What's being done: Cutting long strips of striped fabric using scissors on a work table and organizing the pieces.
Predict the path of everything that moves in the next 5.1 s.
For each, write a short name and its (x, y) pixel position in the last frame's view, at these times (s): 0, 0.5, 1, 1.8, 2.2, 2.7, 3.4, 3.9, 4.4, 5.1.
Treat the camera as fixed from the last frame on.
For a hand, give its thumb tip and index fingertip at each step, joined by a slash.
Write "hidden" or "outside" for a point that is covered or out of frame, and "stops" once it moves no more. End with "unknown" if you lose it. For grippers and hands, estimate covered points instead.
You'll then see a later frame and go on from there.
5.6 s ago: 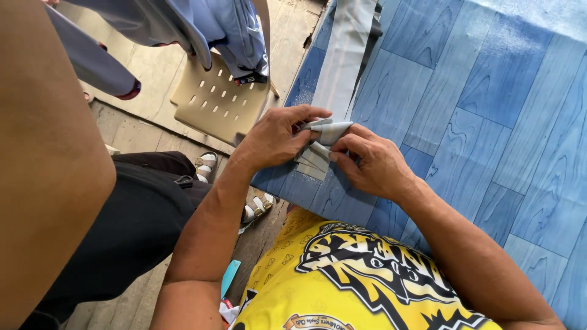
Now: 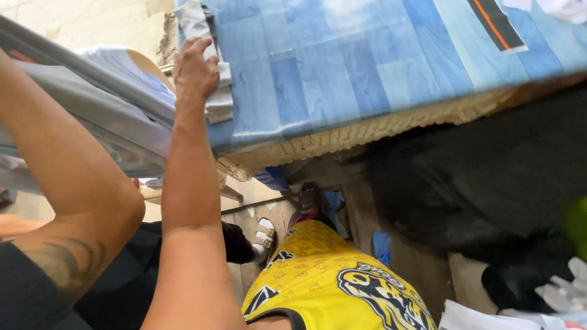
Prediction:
bundle of light grey fabric strips: (207, 62) (204, 58) (177, 27) (214, 44) outside stops
white-backed fabric strip: hidden hidden outside (221, 12) outside stops
white fabric scrap: (555, 7) (555, 7) (555, 7) (555, 7) (555, 7) outside (570, 141) (522, 185) (492, 177) outside
left hand: (221, 59)/(216, 41) (215, 81)/(210, 65) (184, 96)/(187, 87) (223, 8)/outside outside (471, 6)/outside outside outside outside outside

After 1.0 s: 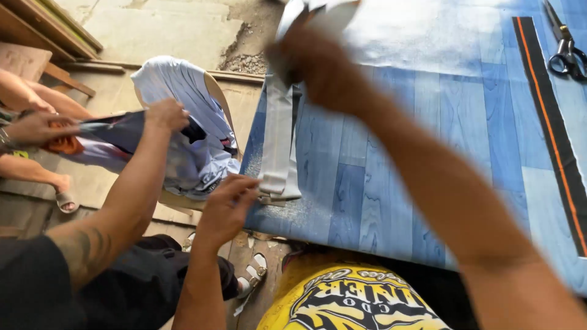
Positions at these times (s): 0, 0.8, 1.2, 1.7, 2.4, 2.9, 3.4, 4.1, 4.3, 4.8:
bundle of light grey fabric strips: (280, 138) (300, 141) (412, 84) stops
white-backed fabric strip: (312, 23) (314, 100) (333, 92) stops
left hand: (257, 193)/(262, 183) (318, 101)/(307, 72) (346, 95)/(332, 57) (566, 207)/(577, 177) outside outside outside outside outside unknown
right hand: (273, 94)/(275, 105) (400, 217)/(399, 206) outside outside outside outside outside outside outside outside

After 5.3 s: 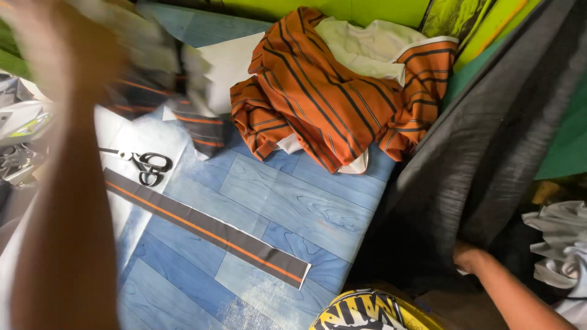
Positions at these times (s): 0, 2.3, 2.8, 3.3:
dark grey fabric piece with orange stripes: (165, 82) (178, 97) stops
orange fabric piece with black stripes: (316, 101) hidden outside outside
dark grey fabric piece with orange stripes and white edge: hidden (278, 152) (272, 176) hidden
orange striped fabric piece with white backing: hidden (337, 65) (342, 103) (342, 103)
right hand: (437, 253)/(432, 247) (340, 30)/(338, 23) (270, 195)/(235, 153) unknown

